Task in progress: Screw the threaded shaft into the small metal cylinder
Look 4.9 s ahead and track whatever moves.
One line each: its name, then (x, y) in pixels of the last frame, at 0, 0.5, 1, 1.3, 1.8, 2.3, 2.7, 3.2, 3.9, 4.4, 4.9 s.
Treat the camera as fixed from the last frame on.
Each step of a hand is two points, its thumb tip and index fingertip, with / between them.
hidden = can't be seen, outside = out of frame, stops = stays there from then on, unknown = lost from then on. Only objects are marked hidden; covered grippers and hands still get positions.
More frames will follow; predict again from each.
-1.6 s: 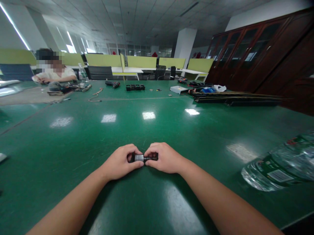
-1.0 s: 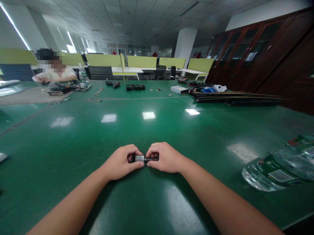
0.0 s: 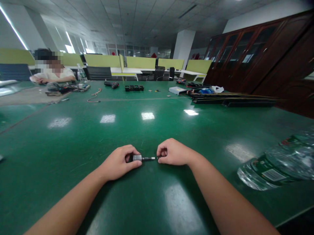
small black coil spring: (161, 157) (160, 157) (148, 156) (147, 157) (148, 157) (149, 158) (150, 158) (154, 157) (158, 155) (149, 157) (148, 158)
right hand: (159, 161)/(158, 159) (158, 162)/(156, 159) (145, 160)/(143, 157) (145, 158)/(142, 156) (145, 161)/(141, 157) (146, 163)/(144, 160) (147, 163)/(145, 159) (151, 162)/(150, 159) (154, 160)/(152, 157) (145, 161)/(143, 157) (146, 163)/(142, 159)

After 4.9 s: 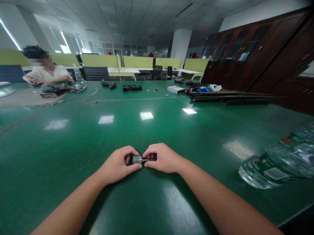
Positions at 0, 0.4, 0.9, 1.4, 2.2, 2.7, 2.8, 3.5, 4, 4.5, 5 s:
small black coil spring: (149, 159) (149, 160) (150, 160) (159, 157) (153, 159) (149, 159) (149, 159) (150, 160) (151, 160) (153, 160) (161, 155)
right hand: (146, 165)/(142, 160) (146, 166)/(143, 162) (147, 167)/(146, 162) (156, 163)/(156, 159) (151, 163)/(148, 159) (146, 163)/(143, 161) (146, 163)/(143, 161) (147, 166)/(144, 162) (147, 166)/(146, 162) (150, 165)/(149, 162) (160, 160)/(158, 157)

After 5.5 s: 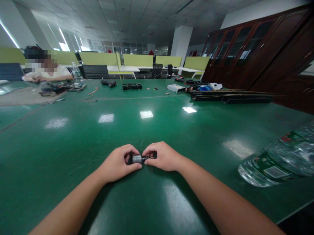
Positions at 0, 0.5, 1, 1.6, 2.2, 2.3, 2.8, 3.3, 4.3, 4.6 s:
small black coil spring: (149, 157) (149, 158) (149, 159) (158, 157) (158, 154) (155, 157) (148, 158) stops
right hand: (146, 163)/(142, 159) (146, 163)/(143, 160) (146, 165)/(145, 161) (156, 163)/(153, 161) (155, 160)/(153, 157) (152, 162)/(150, 159) (143, 163)/(141, 160) (143, 166)/(142, 160) stops

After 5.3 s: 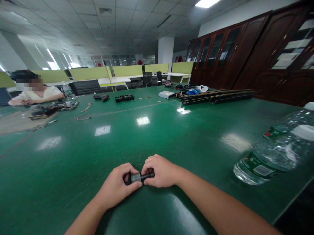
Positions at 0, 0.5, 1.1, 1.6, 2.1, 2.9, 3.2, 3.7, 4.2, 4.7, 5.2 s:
small black coil spring: (148, 176) (149, 176) (162, 167) (159, 170) (149, 174) (148, 174) (148, 175) (150, 175) (154, 174) (158, 171) (154, 173)
right hand: (144, 184)/(142, 178) (146, 182)/(144, 178) (161, 175)/(159, 169) (158, 176)/(155, 172) (148, 182)/(143, 176) (147, 181)/(143, 177) (146, 181)/(144, 177) (148, 180)/(145, 177) (151, 181)/(149, 177) (156, 178)/(155, 174) (152, 180)/(149, 174)

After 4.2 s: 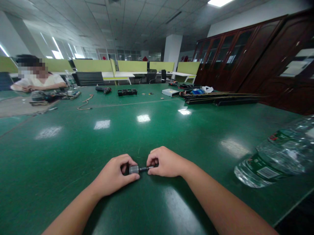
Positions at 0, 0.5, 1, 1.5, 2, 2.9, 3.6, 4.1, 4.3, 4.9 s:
small black coil spring: (153, 166) (157, 164) (153, 166) (146, 167) (146, 167) (148, 167) (153, 165) (155, 164) stops
right hand: (150, 173)/(148, 169) (155, 171)/(154, 167) (150, 172)/(148, 166) (145, 172)/(142, 169) (144, 173)/(140, 168) (145, 173)/(142, 169) (150, 172)/(148, 168) stops

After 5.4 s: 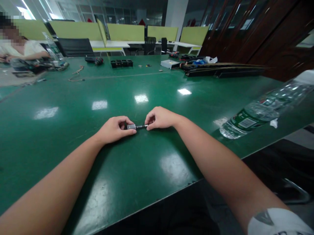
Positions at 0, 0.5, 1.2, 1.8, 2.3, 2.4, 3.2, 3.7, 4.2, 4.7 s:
small black coil spring: (150, 125) (149, 126) (141, 126) (141, 127) (146, 126) (150, 124) (142, 127) stops
right hand: (148, 130)/(146, 127) (148, 130)/(145, 127) (139, 130)/(136, 127) (139, 131)/(136, 129) (143, 131)/(142, 128) (148, 130)/(146, 127) (138, 132)/(135, 129) stops

